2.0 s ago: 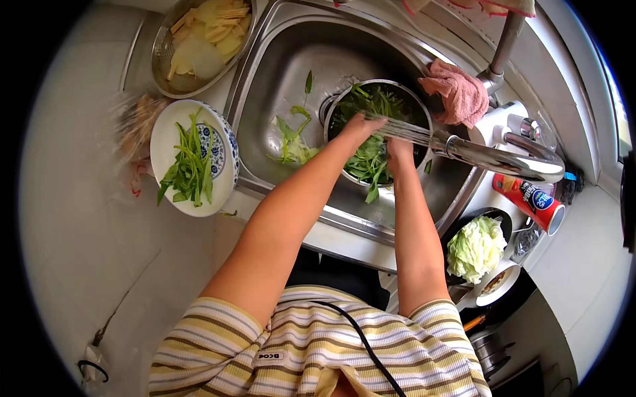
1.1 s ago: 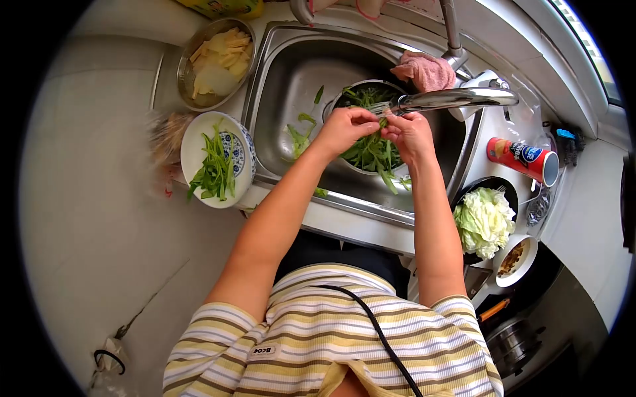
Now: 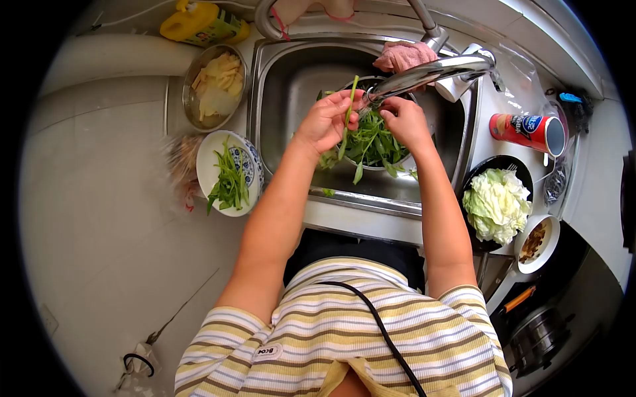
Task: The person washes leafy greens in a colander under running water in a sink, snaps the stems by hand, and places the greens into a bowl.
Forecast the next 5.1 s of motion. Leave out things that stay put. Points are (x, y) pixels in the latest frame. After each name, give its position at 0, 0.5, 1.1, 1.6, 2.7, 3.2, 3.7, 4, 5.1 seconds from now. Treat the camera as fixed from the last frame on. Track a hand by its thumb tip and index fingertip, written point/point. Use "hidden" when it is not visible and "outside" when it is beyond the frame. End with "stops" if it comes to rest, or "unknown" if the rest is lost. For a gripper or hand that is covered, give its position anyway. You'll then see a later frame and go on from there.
leafy green stalk: (348, 119) (368, 112) (356, 131) (366, 123) (337, 129) (373, 119) (319, 125) (226, 179) hidden
small bunch of leafy green stalks: hidden hidden hidden hidden hidden hidden hidden (379, 132) (377, 108)
left hand: (348, 99)/(359, 95) (362, 93)/(365, 86) (369, 108)/(375, 114) (367, 108)/(367, 112) (340, 98)/(343, 104) (393, 105)/(395, 101) (320, 111)/(324, 107) (226, 148)/(226, 142) (374, 106)/(368, 101)
right hand: (383, 109)/(381, 104) (379, 109)/(378, 106) (383, 92)/(384, 95) (379, 96)/(383, 103) (426, 115)/(423, 119) (431, 177)/(430, 176) (378, 141)/(381, 139) (404, 135)/(405, 133) (392, 103)/(391, 104)

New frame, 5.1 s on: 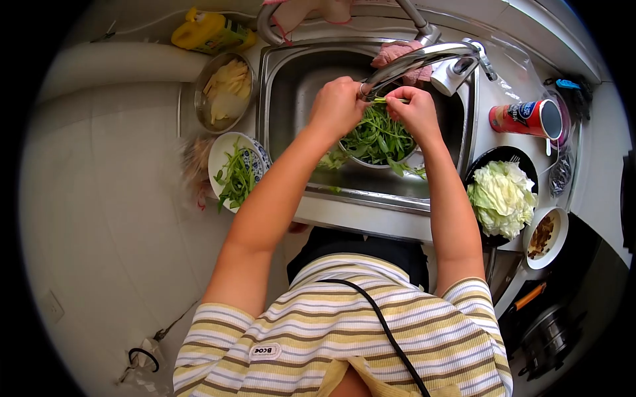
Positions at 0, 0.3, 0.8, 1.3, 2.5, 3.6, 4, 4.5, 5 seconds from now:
small bunch of leafy green stalks: (374, 103) (381, 108) (362, 123) (332, 118) (360, 125) (339, 121) (353, 122) (355, 124) (361, 121)
left hand: (370, 101)/(364, 97) (381, 105)/(371, 105) (379, 91)/(381, 91) (348, 99)/(350, 95) (376, 98)/(384, 103) (367, 110)/(366, 113) (369, 106)/(369, 112) (370, 104)/(374, 107) (376, 104)/(374, 108)
right hand: (388, 98)/(388, 100) (399, 98)/(403, 98) (426, 166)/(426, 161) (392, 121)/(392, 119) (426, 166)/(427, 160) (383, 106)/(383, 102) (404, 113)/(397, 106) (415, 109)/(416, 111) (427, 125)/(426, 120)

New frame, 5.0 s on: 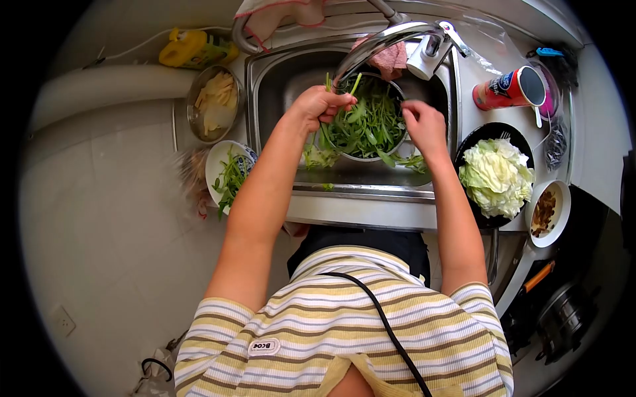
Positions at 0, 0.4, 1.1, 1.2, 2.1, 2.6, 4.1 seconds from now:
small bunch of leafy green stalks: (340, 114) (332, 109) (337, 121) (339, 123) (330, 118) (309, 127) hidden
pile of leafy greens: (368, 121) (368, 121) (368, 121) (368, 121) (368, 121) (355, 117) (321, 122)
left hand: (351, 96)/(351, 101) (339, 89)/(340, 87) (348, 95)/(351, 101) (346, 98)/(351, 103) (339, 88)/(343, 93) (311, 102)/(318, 110) (314, 99)/(314, 94)
right hand: (406, 110)/(405, 105) (339, 97)/(342, 95) (399, 117)/(400, 119) (411, 142)/(415, 141) (419, 153)/(419, 151) (352, 97)/(355, 98) (329, 82)/(335, 80)

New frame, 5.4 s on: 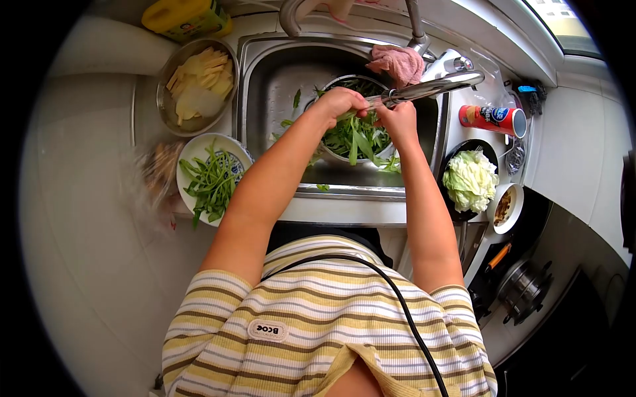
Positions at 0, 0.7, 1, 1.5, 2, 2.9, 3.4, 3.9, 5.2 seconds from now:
bunch of leafy green stalks: (358, 134) (372, 126) (317, 129) (315, 145) (343, 133) (334, 127) (331, 131) (342, 133) (327, 143)
left hand: (367, 105)/(367, 107) (371, 107)/(373, 111) (320, 108)/(324, 107) (321, 111)/(321, 114) (354, 104)/(354, 106) (351, 102)/(350, 98) (345, 100)/(346, 104) (351, 102)/(352, 108) (357, 115)/(359, 124)
right hand: (377, 106)/(378, 108) (385, 128)/(387, 127) (348, 98)/(353, 98) (351, 111)/(359, 107) (361, 117)/(371, 119) (365, 94)/(367, 95) (382, 104)/(383, 106) (361, 106)/(364, 109) (370, 111)/(373, 113)

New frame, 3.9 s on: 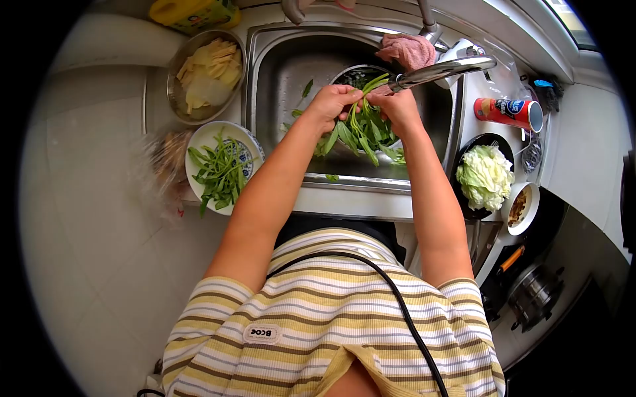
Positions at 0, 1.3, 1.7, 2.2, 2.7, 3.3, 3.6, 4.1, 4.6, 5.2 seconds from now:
bunch of leafy green stalks: (350, 121) (335, 131) (337, 132) (343, 126) (353, 133) (389, 119) (393, 119) (350, 103) (364, 108) (325, 118)
left hand: (359, 90)/(360, 96) (365, 103)/(367, 112) (366, 105)/(366, 112) (364, 94)/(364, 99) (378, 107)/(376, 110) (402, 84)/(401, 91) (408, 92)/(407, 96) (348, 84)/(354, 85) (375, 79)/(379, 83) (320, 95)/(327, 94)
right hand: (370, 94)/(373, 97) (379, 99)/(382, 101) (378, 101)/(379, 101) (388, 91)/(388, 95) (402, 96)/(405, 93) (428, 159)/(429, 158) (422, 158)/(424, 160) (391, 96)/(395, 100) (365, 103)/(372, 103) (366, 94)/(375, 95)

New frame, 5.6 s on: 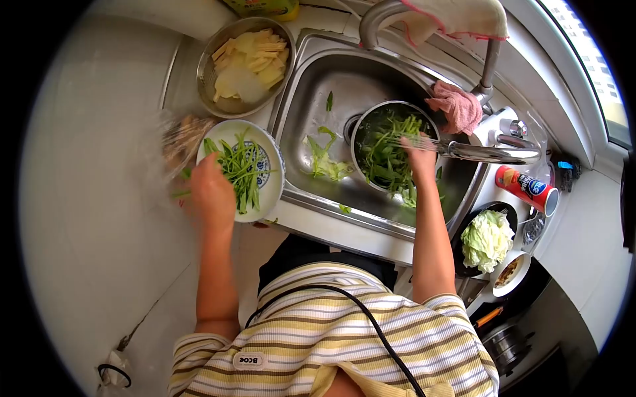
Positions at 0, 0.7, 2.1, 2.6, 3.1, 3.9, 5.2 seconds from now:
bunch of leafy green stalks: (204, 171) (225, 170) hidden hidden hidden hidden hidden
long leafy green stalks: hidden hidden (374, 170) (376, 169) (379, 150) (381, 167) (388, 161)
left hand: (220, 167)/(216, 152) (356, 184)/(364, 173) (386, 137)/(388, 136) (396, 138)/(398, 141) (400, 131)/(400, 135) (418, 147)/(417, 153) (422, 133)/(422, 135)
right hand: (402, 138)/(416, 133) (389, 140)/(401, 129) (417, 147)/(426, 143) (409, 133)/(408, 134) (439, 136)/(434, 139) (454, 144)/(450, 143) (445, 202)/(451, 193)

